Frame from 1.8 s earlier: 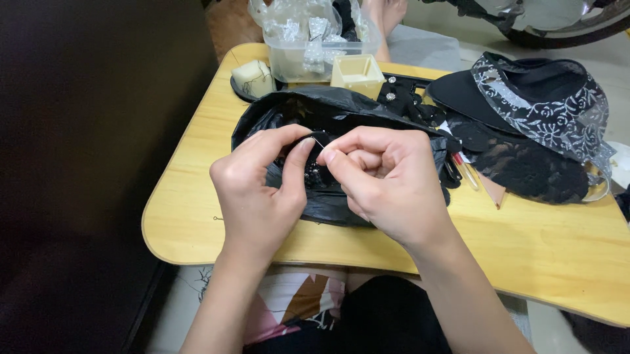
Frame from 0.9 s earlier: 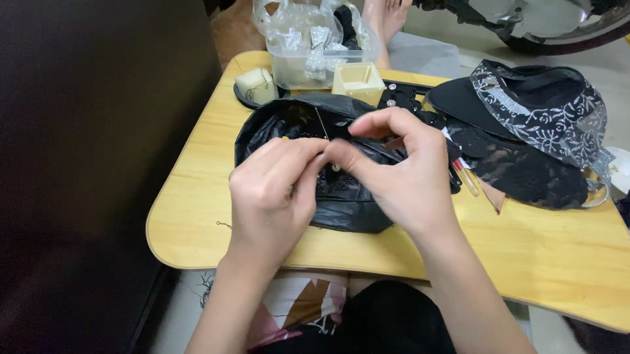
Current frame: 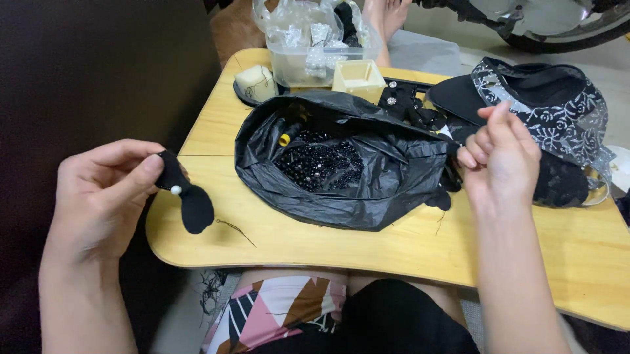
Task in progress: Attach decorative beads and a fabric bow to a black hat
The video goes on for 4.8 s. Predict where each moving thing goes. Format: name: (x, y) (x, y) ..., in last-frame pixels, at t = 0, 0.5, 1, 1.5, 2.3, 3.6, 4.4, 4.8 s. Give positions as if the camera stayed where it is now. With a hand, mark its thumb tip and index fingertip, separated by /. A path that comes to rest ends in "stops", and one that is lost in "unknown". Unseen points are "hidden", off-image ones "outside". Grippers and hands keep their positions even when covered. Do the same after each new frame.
black fabric bow with pearl: (182, 192) (187, 203) (198, 194) (267, 189) (321, 202) (331, 208) (345, 210) (348, 210)
sewing needle with black thread: (484, 120) (481, 125) (476, 125) (428, 120) (339, 160) (340, 166) (348, 163) (349, 163)
left hand: (159, 164)/(162, 150) (182, 172)/(182, 157) (198, 161)/(199, 154) (268, 157)/(269, 152) (326, 168)/(330, 164) (333, 173)/(335, 169) (343, 174)/(347, 167) (348, 173)/(351, 169)
right hand: (502, 99)/(483, 117) (498, 107)/(478, 123) (489, 109)/(473, 121) (435, 114)/(431, 117) (348, 149)/(345, 153) (347, 158)/(346, 163) (352, 172)/(352, 169) (352, 174)/(353, 165)

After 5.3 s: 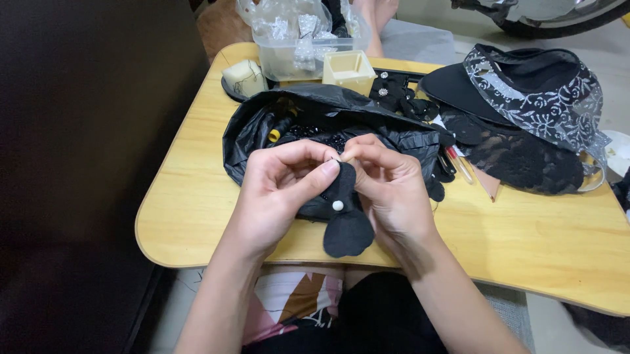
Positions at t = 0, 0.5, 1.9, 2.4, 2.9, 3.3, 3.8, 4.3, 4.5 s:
black fabric bow with pearl: (342, 206) (323, 193) (337, 190) (334, 201) (337, 206) stops
sewing needle with black thread: (340, 157) (371, 137) (340, 151) (351, 149) (340, 164) stops
left hand: (337, 169)/(341, 165) (313, 158)/(315, 158) (324, 155)/(326, 155) (330, 166)/(330, 162) (334, 170)/(335, 166) stops
right hand: (342, 166)/(342, 159) (372, 137)/(371, 144) (339, 157)/(345, 160) (358, 138)/(354, 146) (344, 159)/(342, 163) (343, 162)/(342, 161) (343, 170)/(348, 160) stops

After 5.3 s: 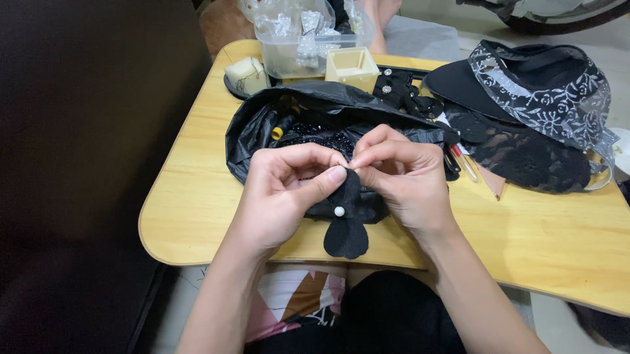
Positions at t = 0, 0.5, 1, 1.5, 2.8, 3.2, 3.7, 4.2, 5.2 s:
black fabric bow with pearl: (343, 211) (330, 200) (321, 196) (182, 184) (202, 194) (202, 197) (204, 197) (206, 196) (199, 200)
sewing needle with black thread: (349, 166) (330, 157) (325, 146) (495, 108) (428, 121) (421, 126) (422, 126) (439, 123) (463, 119)
left hand: (344, 173)/(346, 167) (326, 165)/(328, 160) (319, 164)/(321, 165) (165, 156)/(168, 157) (193, 168)/(186, 148) (173, 164)/(188, 154) (182, 159)/(188, 155) (203, 169)/(194, 153) (195, 154)/(202, 160)
right hand: (350, 169)/(353, 165) (356, 158)/(349, 144) (338, 143)/(339, 153) (509, 96)/(499, 112) (429, 125)/(430, 142) (421, 129)/(423, 144) (424, 127)/(427, 143) (446, 123)/(444, 139) (470, 121)/(466, 137)

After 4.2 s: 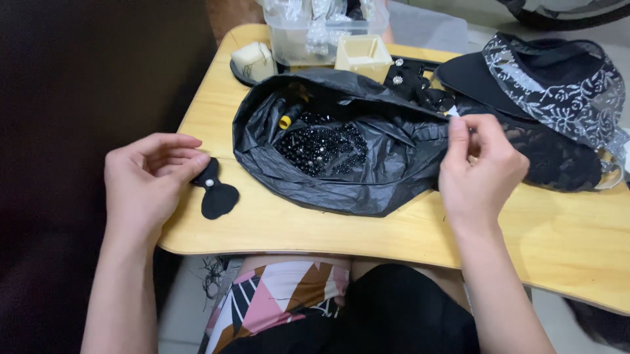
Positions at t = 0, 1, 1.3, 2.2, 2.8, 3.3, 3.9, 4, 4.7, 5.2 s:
sewing needle with black thread: (452, 117) (477, 113) (434, 122) (431, 124) (438, 114) (365, 137) (345, 165) stops
left hand: (208, 158)/(199, 142) (201, 143)/(207, 148) (307, 104)/(318, 101) (416, 144)/(423, 160) (331, 141)/(326, 145) (307, 175)/(324, 165) (309, 170)/(311, 166) stops
right hand: (459, 117)/(456, 134) (484, 115)/(479, 132) (435, 130)/(435, 131) (431, 125)/(432, 128) (442, 116)/(436, 115) (367, 144)/(363, 147) (358, 172)/(351, 165) (360, 174)/(353, 168) (358, 178)/(350, 171) (354, 168)/(340, 156)

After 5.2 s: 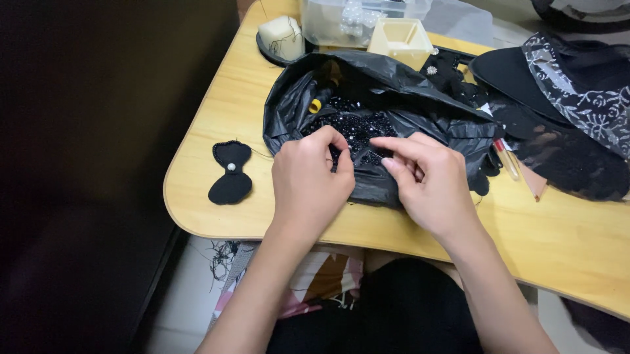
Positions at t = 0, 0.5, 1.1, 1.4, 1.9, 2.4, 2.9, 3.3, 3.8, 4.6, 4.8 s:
sewing needle with black thread: (379, 157) (385, 161) (385, 161) (387, 161) (387, 160) (383, 160) (379, 158) (394, 157) (390, 160) (418, 139) (413, 138)
left hand: (342, 156)/(344, 154) (351, 154)/(357, 145) (361, 163)/(368, 156) (361, 162)/(367, 156) (360, 162)/(365, 154) (359, 161)/(364, 155) (360, 161)/(364, 155) (358, 161)/(364, 155) (358, 162)/(363, 155) (389, 145)/(386, 145) (380, 142)/(376, 146)
right hand: (388, 158)/(375, 144) (400, 167)/(396, 165) (402, 168)/(396, 165) (403, 168)/(398, 166) (401, 168)/(398, 164) (399, 167)/(394, 162) (394, 164)/(387, 150) (409, 162)/(405, 154) (406, 165)/(400, 161) (426, 144)/(427, 136) (424, 143)/(422, 136)

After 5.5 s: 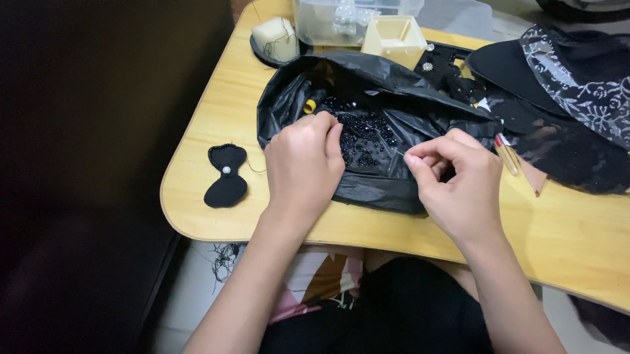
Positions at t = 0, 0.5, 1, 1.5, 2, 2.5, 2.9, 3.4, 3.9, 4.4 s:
left hand: (335, 126)/(335, 133) (334, 129)/(335, 136) (360, 145)/(365, 146) (360, 154)/(348, 165) (357, 148)/(342, 163) stops

